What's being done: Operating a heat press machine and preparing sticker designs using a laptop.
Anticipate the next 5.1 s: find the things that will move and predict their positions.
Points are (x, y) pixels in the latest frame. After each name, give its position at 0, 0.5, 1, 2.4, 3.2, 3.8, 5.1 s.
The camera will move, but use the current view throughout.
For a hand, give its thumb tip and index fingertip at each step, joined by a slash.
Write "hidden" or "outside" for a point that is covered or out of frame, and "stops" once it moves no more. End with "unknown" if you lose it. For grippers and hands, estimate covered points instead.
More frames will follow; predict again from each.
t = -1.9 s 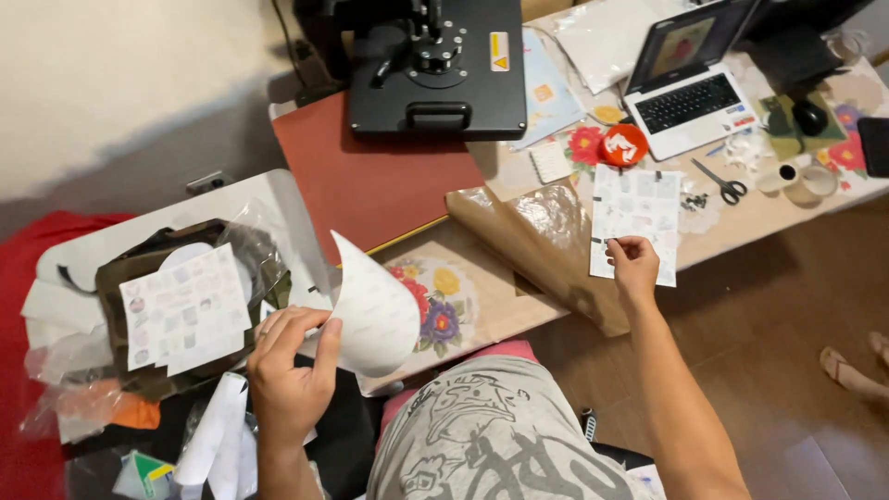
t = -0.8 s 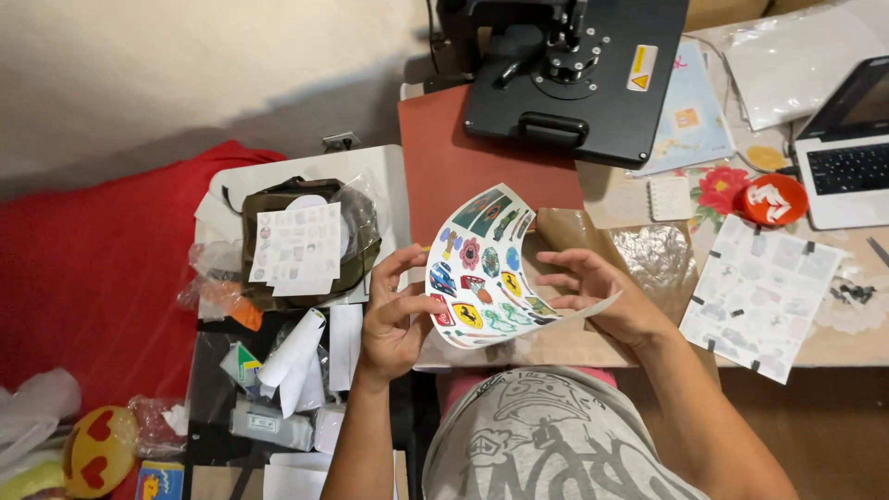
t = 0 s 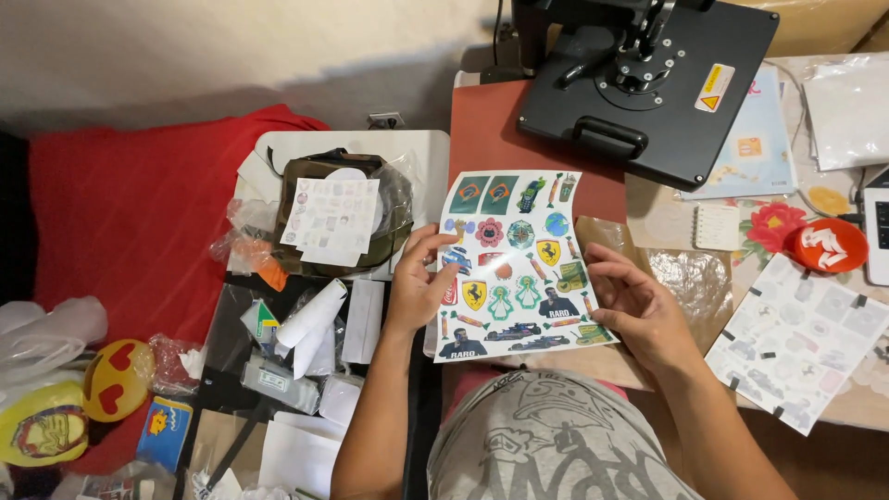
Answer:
colorful glossy sticker sheet: (513, 267) (525, 275) (550, 270) (589, 288) (593, 276) (592, 266) (516, 258)
left hand: (453, 266)/(452, 241) (474, 278)/(456, 207) (509, 261)/(478, 201) (485, 250)/(483, 178) (503, 187)/(529, 165) (520, 185)/(547, 156) (407, 277)/(431, 224)
right hand: (586, 322)/(591, 272) (624, 350)/(601, 308) (628, 330)/(664, 302) (645, 381)/(651, 314) (625, 354)/(627, 303) (622, 337)/(624, 296) (619, 275)/(635, 236)

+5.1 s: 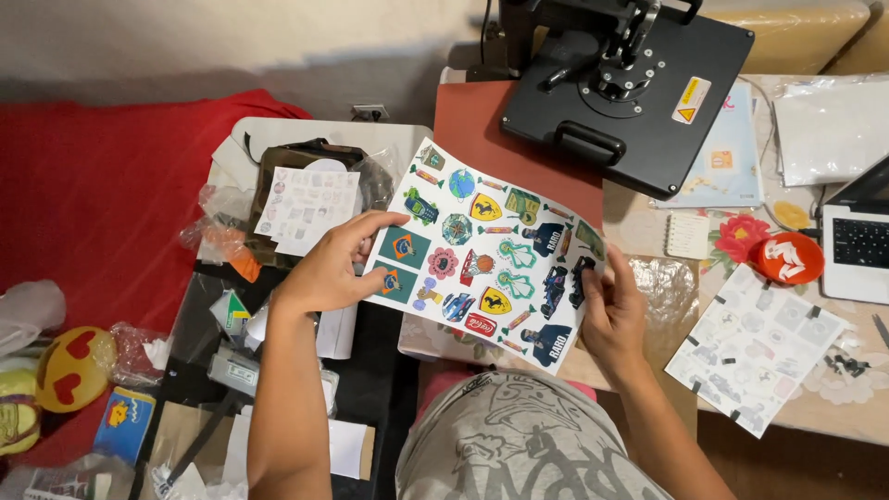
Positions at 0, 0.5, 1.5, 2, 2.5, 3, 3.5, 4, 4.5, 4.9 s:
colorful glossy sticker sheet: (489, 258) (445, 245) (284, 304) stops
brown teflon sheet: (664, 319) (664, 319) (664, 319) (664, 319) (664, 319) (860, 350) (839, 352) outside (589, 275) (435, 204)
left hand: (377, 274)/(404, 221) (355, 286)/(366, 222) (304, 341)/(276, 341) (286, 343)/(256, 350) (306, 315)/(282, 327) (576, 323)/(562, 308) (580, 348)/(578, 353) (496, 356)/(492, 342) (387, 212)/(381, 215) (342, 276)/(322, 268)
right hand: (588, 279)/(605, 243) (533, 284)/(563, 224) (525, 337)/(527, 320) (530, 360)/(534, 347) (593, 376)/(599, 364) (688, 408)/(694, 408) (695, 430)/(692, 429) (688, 400)/(686, 400) (711, 279)/(717, 265) (613, 334)/(620, 326)

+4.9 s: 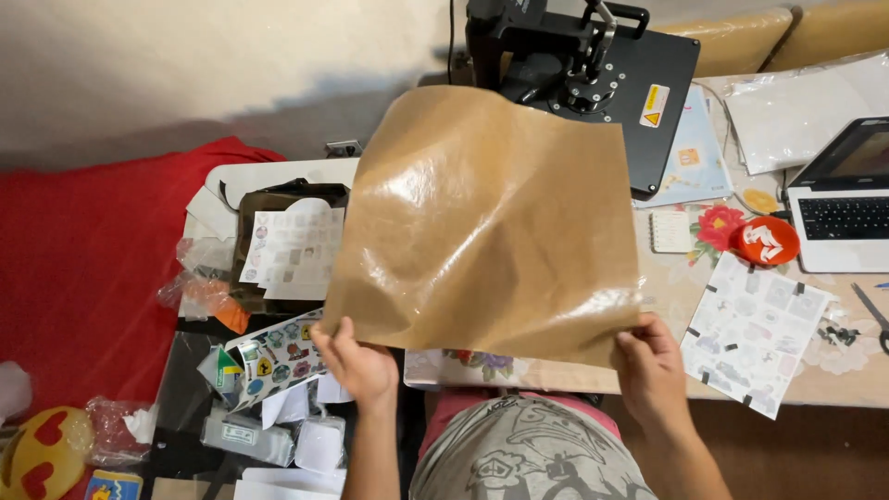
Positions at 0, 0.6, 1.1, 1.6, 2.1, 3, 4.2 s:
brown teflon sheet: (486, 229) (483, 263) (470, 245) (490, 222) (496, 212) (493, 198) (478, 238)
left hand: (347, 315)/(325, 310) (379, 294)/(366, 301) (362, 245)/(348, 250) (399, 280)/(385, 288) (423, 266)/(418, 267) (425, 242)/(419, 239) (542, 392)/(521, 371)
right hand: (622, 336)/(627, 328) (558, 333)/(556, 329) (546, 270)/(546, 273) (569, 247)/(574, 250) (585, 254)/(589, 256) (590, 236)/(593, 239) outside

